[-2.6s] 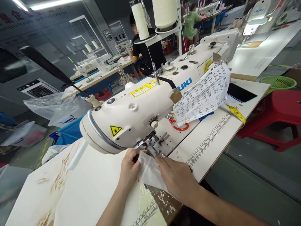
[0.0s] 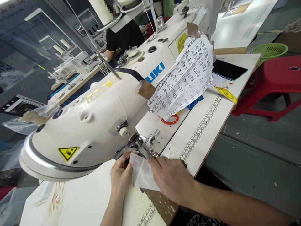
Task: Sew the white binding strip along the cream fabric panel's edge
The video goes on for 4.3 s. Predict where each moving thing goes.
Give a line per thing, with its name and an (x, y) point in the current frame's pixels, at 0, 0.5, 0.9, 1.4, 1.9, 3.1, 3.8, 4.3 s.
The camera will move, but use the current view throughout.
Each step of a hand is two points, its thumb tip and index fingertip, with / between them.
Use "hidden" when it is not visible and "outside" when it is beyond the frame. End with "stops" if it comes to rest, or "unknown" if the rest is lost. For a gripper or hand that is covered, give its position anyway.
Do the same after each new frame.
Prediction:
sheer cream fabric panel: (142, 173) (143, 173) (145, 174) (142, 173) (142, 174) (147, 179) (161, 203) (160, 197)
wooden-handled awl: hidden hidden hidden hidden hidden hidden (168, 198) (167, 189)
left hand: (133, 158)/(136, 157) (133, 158)/(135, 157) (134, 161)/(136, 153) (133, 158)/(134, 156) (133, 159)/(135, 156) (131, 165)/(141, 158) (140, 175)/(145, 157) (138, 171)/(142, 155)
right hand: (156, 168)/(150, 163) (156, 169)/(149, 161) (156, 169)/(148, 159) (156, 168)/(149, 160) (155, 168)/(149, 161) (159, 170)/(151, 160) (176, 200)/(161, 197) (174, 191)/(160, 186)

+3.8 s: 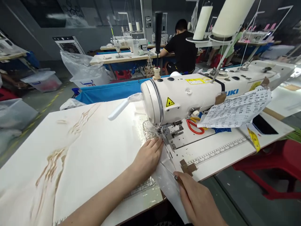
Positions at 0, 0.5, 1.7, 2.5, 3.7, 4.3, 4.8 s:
sheer cream fabric panel: (168, 180) (169, 175) (168, 163) (159, 157) (153, 134) (152, 133) (150, 131)
wooden-handled awl: (178, 179) (180, 172) (173, 160) (170, 159) (192, 159) (193, 162) hidden
left hand: (157, 152)/(165, 142) (157, 148)/(164, 139) (161, 152)/(164, 140) (152, 141)/(158, 135) (163, 153)/(166, 144) (164, 153)/(165, 143) (159, 147)/(163, 139)
right hand: (184, 184)/(173, 175) (185, 178)/(175, 168) (177, 166)/(169, 157) (170, 161)/(164, 154) (190, 157)/(184, 154) (188, 158)/(183, 156) (176, 157)/(170, 150)

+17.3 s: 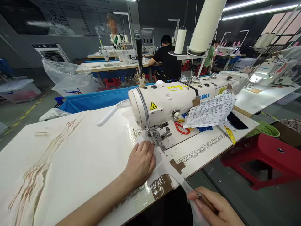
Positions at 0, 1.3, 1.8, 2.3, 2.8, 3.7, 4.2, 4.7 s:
sheer cream fabric panel: (163, 167) (163, 171) (162, 170) (161, 168) (157, 162) (151, 176) (158, 159) (152, 154)
wooden-handled awl: hidden (177, 174) (180, 183) (180, 183) (173, 176) (163, 178) (167, 158) hidden
left hand: (154, 154)/(154, 145) (146, 148)/(150, 142) (148, 151)/(151, 142) (149, 152)/(153, 144) (150, 153)/(154, 144) (146, 140)/(148, 144) (148, 139)/(149, 140) (147, 139)/(148, 138)

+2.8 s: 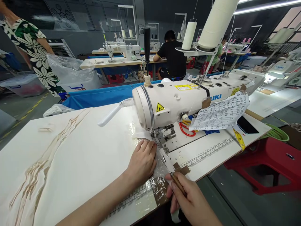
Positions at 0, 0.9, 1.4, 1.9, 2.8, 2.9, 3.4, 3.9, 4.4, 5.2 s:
sheer cream fabric panel: (161, 166) (154, 182) (162, 162) (156, 156) (156, 156) (157, 157) (173, 194) (175, 194) (167, 201) (169, 183)
wooden-handled awl: (178, 183) (169, 188) (172, 161) hidden hidden hidden (184, 207) (188, 202) (182, 193) (180, 173)
left hand: (154, 156)/(157, 146) (149, 141)/(151, 145) (151, 140)/(152, 141) (151, 140)/(151, 139) (150, 142)/(154, 142) (151, 143)/(155, 143) (149, 149)/(155, 142) (148, 151)/(157, 143) (145, 152)/(156, 144) (149, 146)/(157, 142)
right hand: (170, 180)/(164, 181) (164, 189)/(150, 181) (171, 165)/(167, 156) (163, 156)/(160, 149) (164, 158)/(162, 147) (167, 165)/(164, 156) (183, 206)/(173, 204) (184, 199)/(175, 196) (178, 190)/(169, 193) (177, 172)/(171, 175)

